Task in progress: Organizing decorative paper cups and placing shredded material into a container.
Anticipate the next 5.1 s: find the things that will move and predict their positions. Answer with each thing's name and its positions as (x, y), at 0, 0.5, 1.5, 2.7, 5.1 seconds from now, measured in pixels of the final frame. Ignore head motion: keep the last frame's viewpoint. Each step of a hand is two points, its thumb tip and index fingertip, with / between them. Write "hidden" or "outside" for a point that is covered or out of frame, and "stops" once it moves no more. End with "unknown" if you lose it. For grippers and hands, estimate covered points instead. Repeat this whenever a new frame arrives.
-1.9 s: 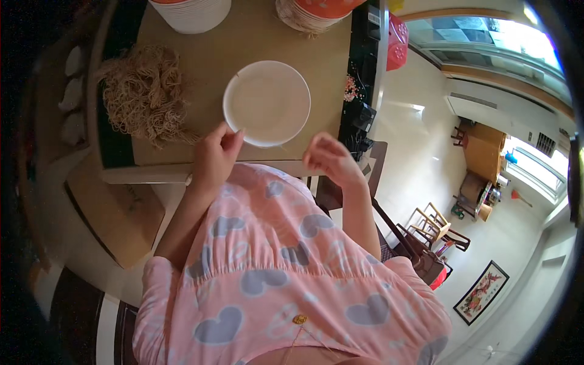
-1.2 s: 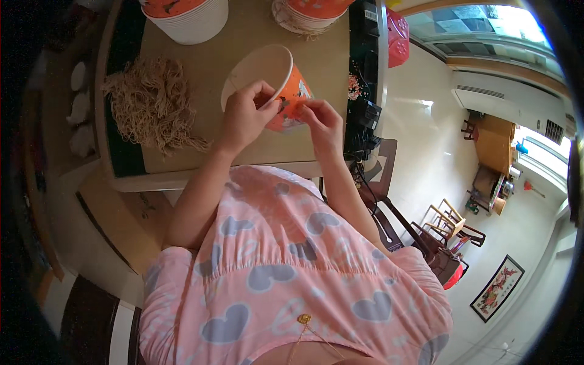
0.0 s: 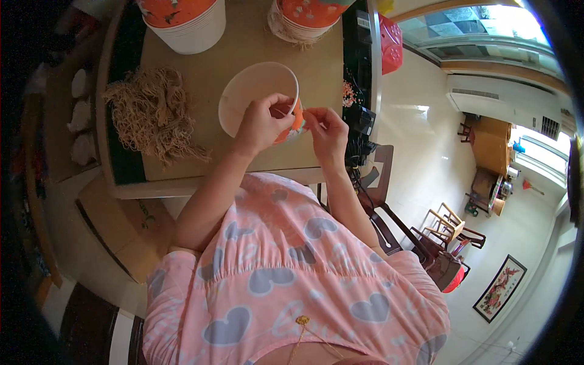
orange patterned paper cup: (262, 99) (261, 99) (265, 99) (268, 96) (267, 110)
piece of tan twine: (281, 111) (281, 113) (295, 105) (297, 104) (298, 121)
left hand: (292, 114)/(292, 106) (293, 116)/(294, 107) (294, 105)/(287, 108) (292, 107)/(294, 96) (294, 120)/(295, 122)
right hand: (305, 115)/(307, 114) (302, 116)/(306, 113) (300, 112)/(301, 111) (303, 103)/(308, 101) (305, 124)/(305, 119)

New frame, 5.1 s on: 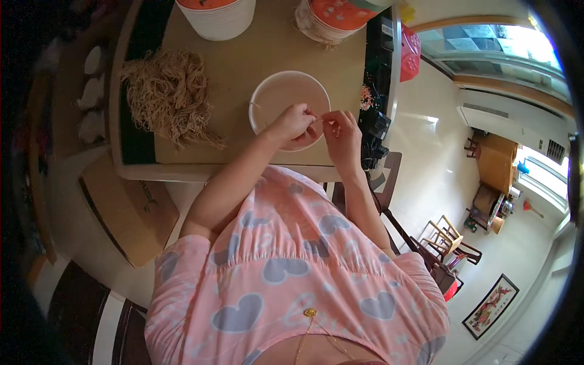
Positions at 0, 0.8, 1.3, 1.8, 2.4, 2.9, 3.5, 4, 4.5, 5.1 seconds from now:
orange patterned paper cup: (289, 104) (289, 104) (289, 104) (289, 104) (292, 105) (288, 105) (279, 105) (277, 106) (283, 100) (281, 101)

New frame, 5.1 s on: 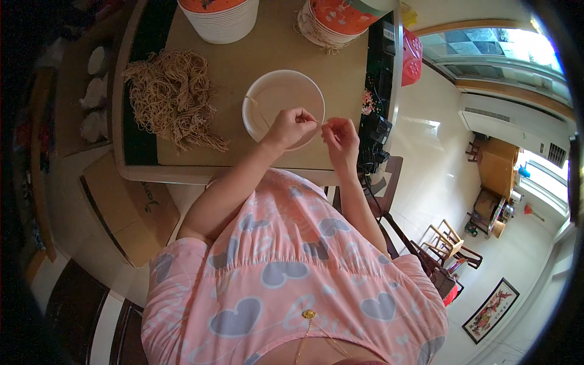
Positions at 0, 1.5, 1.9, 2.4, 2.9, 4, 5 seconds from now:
piece of tan twine: (318, 125) (317, 125) (316, 124) (313, 121) (312, 121) (303, 119) (305, 121)
left hand: (314, 123)/(312, 123) (312, 128)/(312, 125) (311, 129)/(309, 125) (308, 121)/(305, 120) (309, 123)/(306, 121) (297, 120)/(295, 119) (303, 115)/(300, 120)
right hand: (322, 128)/(325, 124) (321, 121)/(320, 122) (318, 126)/(316, 126) (317, 124)/(316, 121) stops

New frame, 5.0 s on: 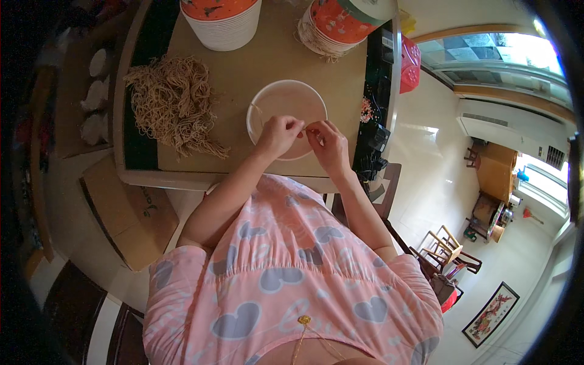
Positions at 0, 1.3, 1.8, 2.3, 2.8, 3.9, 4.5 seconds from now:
orange patterned paper cup: (287, 112) (285, 112) (284, 111) (284, 130) (296, 135) (352, 10) (347, 11)
orange patterned paper cup: (219, 8) (219, 8) (219, 8) (219, 8) (219, 8) outside outside
piece of tan twine: (304, 130) (301, 129) (324, 139) (292, 100) (302, 140) hidden hidden
left hand: (302, 123)/(299, 129) (299, 121)/(295, 124) (325, 150)/(319, 152) (273, 99)/(276, 96) (258, 124)/(258, 134) outside outside
right hand: (311, 135)/(311, 130) (309, 134)/(310, 132) (323, 135)/(323, 131) (334, 108)/(332, 105) (318, 118)/(310, 122) (375, 9)/outside (348, 14)/outside

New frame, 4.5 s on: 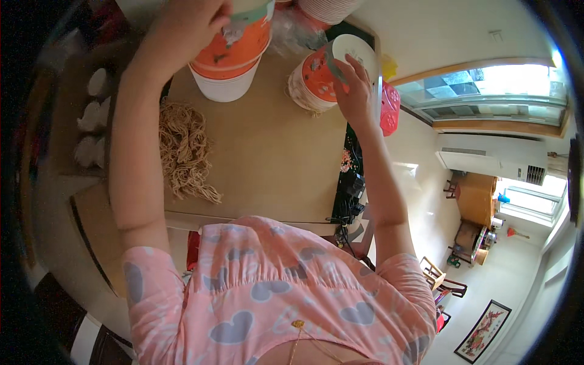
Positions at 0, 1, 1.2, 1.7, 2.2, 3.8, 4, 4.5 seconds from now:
orange patterned paper cup: (233, 32) (286, 169) stops
piece of tan twine: hidden hidden hidden (171, 116) (90, 224) (293, 213) stops
left hand: (216, 18)/(215, 6) (223, 157)/(224, 154) (205, 137)/(204, 132) (163, 106)/(164, 105) (56, 232)/(39, 204) (287, 206)/(288, 223) (292, 216)/(291, 226) (287, 214)/(285, 214)
right hand: (333, 79)/(333, 61) (315, 176)/(318, 162) (315, 175)/(321, 162) (337, 178)/(342, 164) (336, 199)/(332, 191) (298, 216)/(300, 213) stops

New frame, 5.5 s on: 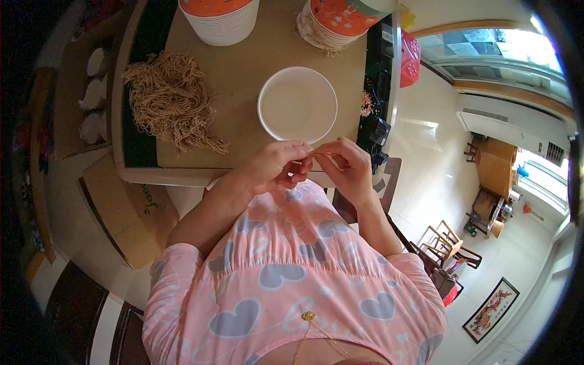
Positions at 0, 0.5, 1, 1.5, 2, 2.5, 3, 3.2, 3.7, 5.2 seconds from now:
orange patterned paper cup: (297, 106) (297, 106) (297, 106) (297, 106) (297, 106) (297, 106) (297, 106) (297, 106) (289, 112) (284, 117)
piece of tan twine: (313, 152) (315, 143) (329, 106) (332, 108) (327, 126) (323, 117) (319, 123) (323, 124) (312, 143) (322, 130)
left hand: (308, 147)/(307, 162) (310, 148)/(304, 148) (326, 110)/(322, 107) (328, 109)/(327, 105) (322, 115)/(323, 119) (311, 113)/(312, 118) (316, 115)/(317, 124) (322, 116)/(321, 125) (318, 126)/(318, 128) (320, 126)/(320, 129)
right hand: (320, 157)/(319, 152) (320, 150)/(320, 146) (345, 107)/(344, 108) (336, 107)/(334, 108) (339, 127)/(339, 121) (327, 131)/(324, 121) (324, 129)/(324, 124) (322, 136)/(322, 131) (325, 152)/(324, 149) (320, 132)/(327, 131)

